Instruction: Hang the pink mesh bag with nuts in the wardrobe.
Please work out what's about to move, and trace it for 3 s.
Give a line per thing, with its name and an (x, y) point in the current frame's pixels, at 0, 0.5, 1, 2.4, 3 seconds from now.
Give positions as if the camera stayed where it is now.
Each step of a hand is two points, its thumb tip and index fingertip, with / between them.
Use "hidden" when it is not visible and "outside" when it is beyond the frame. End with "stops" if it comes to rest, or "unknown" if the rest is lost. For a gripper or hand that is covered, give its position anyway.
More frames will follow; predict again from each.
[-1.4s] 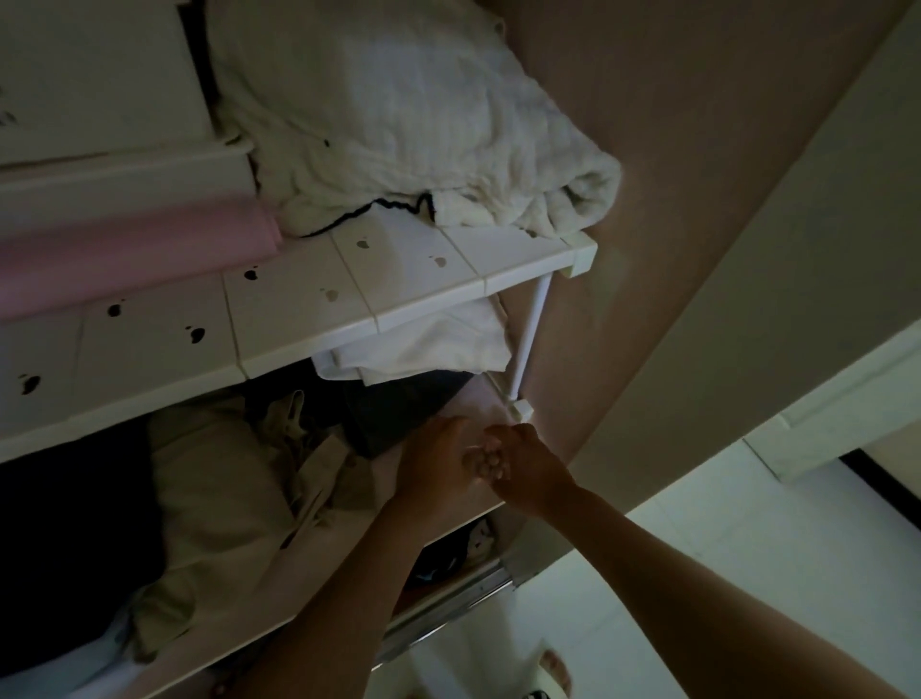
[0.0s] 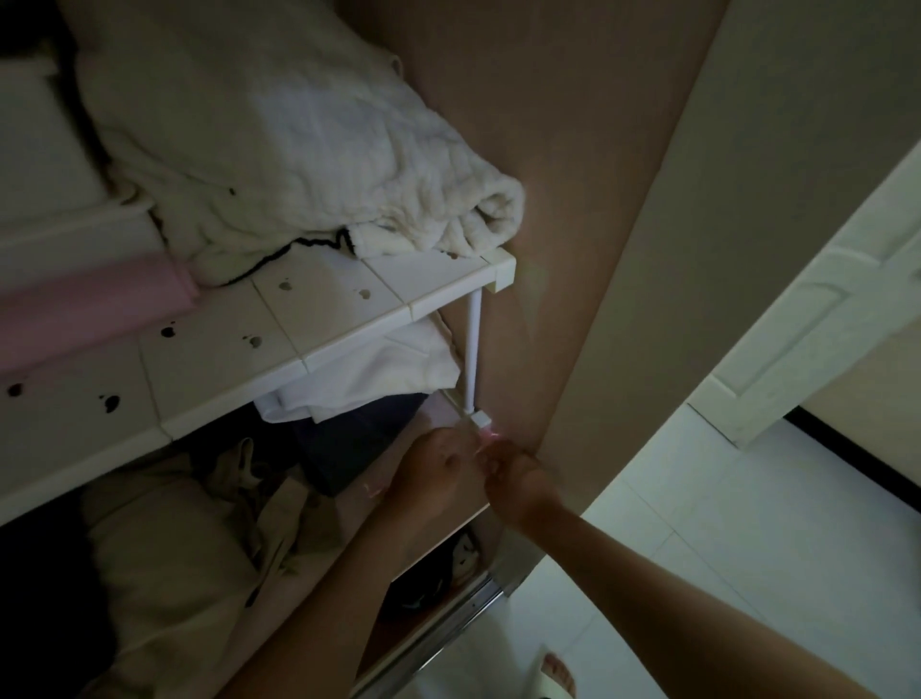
pink mesh bag with nuts: hidden (398, 501) (421, 493) hidden hidden
left hand: (456, 453)/(467, 437) (412, 514)/(391, 511) (435, 508)/(437, 509) unknown
right hand: (489, 470)/(481, 453) (416, 519)/(408, 484) (455, 515)/(435, 497) outside unknown

